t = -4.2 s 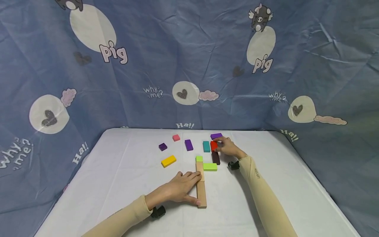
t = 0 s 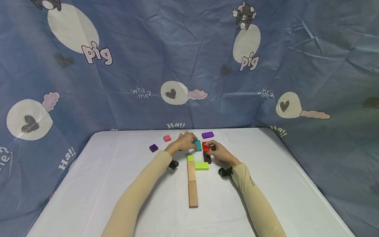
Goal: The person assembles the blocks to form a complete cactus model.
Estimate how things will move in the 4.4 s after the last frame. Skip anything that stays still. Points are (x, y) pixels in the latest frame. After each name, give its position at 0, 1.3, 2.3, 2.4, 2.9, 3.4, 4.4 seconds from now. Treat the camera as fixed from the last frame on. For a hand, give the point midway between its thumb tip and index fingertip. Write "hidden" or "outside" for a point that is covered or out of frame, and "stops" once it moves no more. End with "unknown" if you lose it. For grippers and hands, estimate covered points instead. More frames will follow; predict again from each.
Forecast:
teal block: (198, 145) (191, 149) stops
left hand: (194, 144) (187, 148) (187, 150) (187, 150) (190, 142) (198, 135) (196, 137)

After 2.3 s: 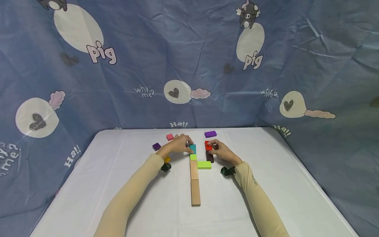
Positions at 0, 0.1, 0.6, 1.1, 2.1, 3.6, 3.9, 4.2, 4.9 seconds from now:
purple rectangular block: (210, 134) (210, 134) (210, 134) (210, 134) (206, 135) (201, 137) (200, 138) (196, 138) (193, 139)
left hand: (189, 149) (189, 149) (193, 141) (201, 134) (199, 136) (198, 139) (198, 136) (194, 137) (191, 138)

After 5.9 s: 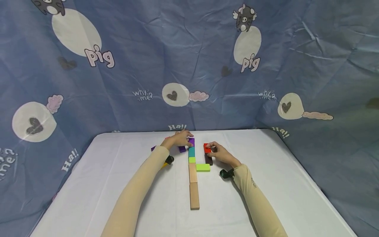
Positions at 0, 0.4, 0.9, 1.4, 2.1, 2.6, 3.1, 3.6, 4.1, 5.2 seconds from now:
small pink block: (168, 140) (168, 140) (168, 140) (169, 140) (173, 139) (183, 136) (191, 135) stops
left hand: (189, 141) (180, 137) (164, 138) (166, 140) (168, 138) (177, 135) (186, 133) (188, 134) (187, 135) (177, 147)

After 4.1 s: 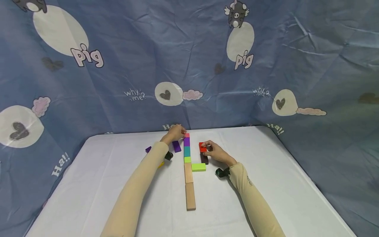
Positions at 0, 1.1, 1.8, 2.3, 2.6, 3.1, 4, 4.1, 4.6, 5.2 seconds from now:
purple rectangular block: (176, 146) (176, 146) (173, 153) (176, 155) stops
yellow block: (161, 165) (161, 165) (161, 165) (161, 165) (161, 165) (161, 165) (161, 165) (156, 166) (158, 163) (159, 158)
left hand: (182, 134) (172, 147) (170, 153) (172, 155) (174, 156) (174, 156) (153, 162) (152, 165) (156, 164) (156, 157)

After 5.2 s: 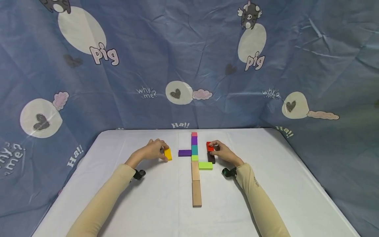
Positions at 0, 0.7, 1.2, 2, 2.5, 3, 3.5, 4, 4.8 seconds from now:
yellow block: (168, 154) (176, 144) stops
small dark purple block: (158, 146) (158, 146) (158, 146) (158, 146) (158, 146) (160, 146) (162, 146) (172, 139) (179, 137)
left hand: (165, 154) (172, 144) (174, 144) (174, 144) (158, 143) (157, 147) (158, 146) (167, 138) (174, 136)

